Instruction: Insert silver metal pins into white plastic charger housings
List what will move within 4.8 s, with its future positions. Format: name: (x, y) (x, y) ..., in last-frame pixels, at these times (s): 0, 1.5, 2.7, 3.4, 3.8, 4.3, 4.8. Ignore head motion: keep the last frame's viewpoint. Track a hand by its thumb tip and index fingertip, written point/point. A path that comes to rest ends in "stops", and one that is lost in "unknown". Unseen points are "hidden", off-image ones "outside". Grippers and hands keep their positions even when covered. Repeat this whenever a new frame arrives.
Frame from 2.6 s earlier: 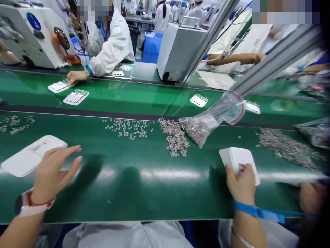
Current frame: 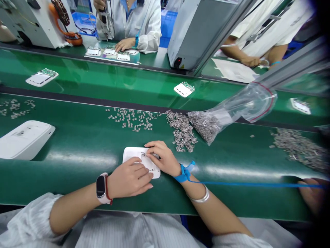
white plastic charger housing: (141, 163) (141, 162) (37, 145) (37, 145) (37, 145) (37, 145) hidden
white plastic charger housing: hidden (324, 191) (241, 189) (147, 170) (142, 164) stops
left hand: (153, 184)/(153, 176) (150, 185)/(148, 173) (150, 187)/(148, 186) (150, 179)/(151, 174) (149, 175)/(148, 171) (152, 179)/(151, 175) (151, 180)/(150, 175)
right hand: (148, 154)/(147, 156) (148, 155)/(144, 148) (234, 196)/(234, 195) (161, 116)/(160, 116) (161, 118)/(160, 120) (150, 153)/(150, 156) (149, 156)/(147, 157)

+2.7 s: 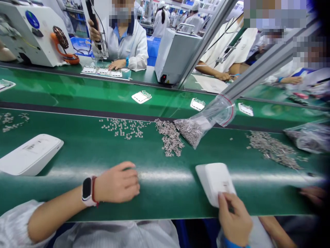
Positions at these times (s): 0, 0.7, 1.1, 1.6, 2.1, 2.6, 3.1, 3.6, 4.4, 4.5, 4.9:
white plastic charger housing: (217, 183) (135, 171) (131, 166) (133, 166) (133, 167) (134, 167) (135, 167) (134, 167) (24, 146) stops
left hand: (139, 189)/(138, 188) (140, 183)/(141, 178) (139, 179)/(138, 176) (141, 183)/(141, 179) (141, 184)/(140, 179) (140, 180)/(139, 165) (140, 181)/(139, 165) (140, 184)/(140, 175) (118, 163)/(121, 158) (131, 166)/(136, 161) (140, 162)/(144, 155)
right hand: (218, 194)/(219, 194) (150, 124)/(149, 124) (149, 125)/(149, 128) (140, 158)/(140, 161) (139, 161)/(137, 162) (141, 162)/(138, 162) (142, 161)/(138, 160) (140, 160)/(135, 152) (169, 137)/(166, 132) (166, 134)/(162, 130) (165, 139)/(163, 138)

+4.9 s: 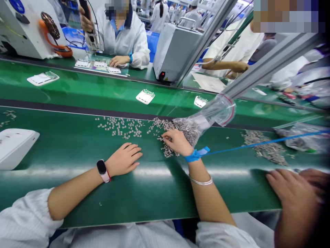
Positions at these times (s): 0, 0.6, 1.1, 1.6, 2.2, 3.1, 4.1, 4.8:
white plastic charger housing: (294, 186) (294, 186) (294, 186) (294, 186) (294, 186) (294, 186) (146, 175) (137, 164)
left hand: (139, 163)/(143, 155) (139, 163)/(143, 156) (139, 163)/(142, 156) (139, 163)/(142, 156) (138, 163)/(142, 156) (138, 163)/(142, 156) (148, 197)/(151, 184) (136, 163)/(137, 156)
right hand: (165, 139)/(162, 138) (155, 131)/(152, 129) (148, 126)/(148, 128) (147, 132)/(146, 134) (151, 127)/(151, 129) (194, 140)/(197, 134) (165, 144)/(163, 144) (143, 156)/(140, 159)

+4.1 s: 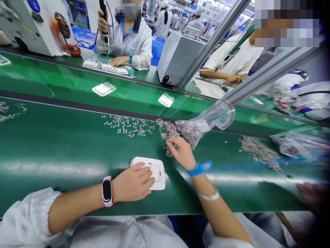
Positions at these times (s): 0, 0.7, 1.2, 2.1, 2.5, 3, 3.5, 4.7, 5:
white plastic charger housing: (148, 173) (140, 161) (140, 159) (138, 157) (140, 156) (141, 155) (141, 153) (51, 135) (51, 135)
left hand: (152, 192)/(154, 180) (142, 159)/(143, 153) (141, 158)/(143, 157) (146, 180)/(144, 174) (146, 177)/(143, 161) (146, 179)/(142, 160) (145, 179)/(144, 168) (146, 164)/(149, 150) (144, 163)/(148, 152)
right hand: (168, 143)/(166, 144) (149, 153)/(146, 156) (144, 156)/(143, 158) (144, 153)/(143, 154) (145, 155)/(142, 155) (143, 155)/(141, 156) (143, 153)/(141, 146) (150, 148)/(147, 142) (145, 150)/(139, 148)

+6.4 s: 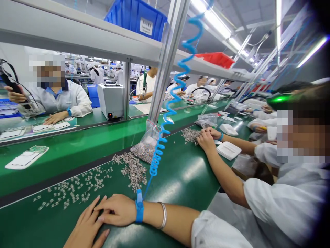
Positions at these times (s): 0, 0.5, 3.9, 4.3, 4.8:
left hand: (110, 229)/(113, 206) (109, 227)/(114, 205) (102, 224)/(103, 215) (101, 222)/(104, 213) (102, 220)/(108, 210)
right hand: (100, 222)/(93, 211) (102, 220)/(95, 209) (104, 230)/(104, 225) (103, 228)/(104, 226) (127, 174)/(122, 172)

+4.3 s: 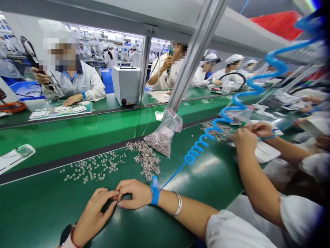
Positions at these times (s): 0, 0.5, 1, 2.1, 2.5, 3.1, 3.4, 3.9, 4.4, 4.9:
left hand: (115, 202)/(118, 194) (116, 199)/(121, 191) (131, 175)/(129, 174) (124, 171)/(123, 170) (125, 172)/(126, 168) (123, 171)/(124, 172) (123, 172)/(123, 172) (128, 174)/(129, 169) (126, 173)/(130, 174) (125, 171)/(128, 180)
right hand: (117, 207)/(118, 205) (139, 161)/(135, 159) (139, 164)/(136, 165) (130, 172)/(126, 166) (126, 176)/(124, 173) (129, 172)/(126, 167) (130, 169)/(128, 168) (129, 172)/(128, 170) (131, 170)/(127, 170) (131, 175)/(130, 175)

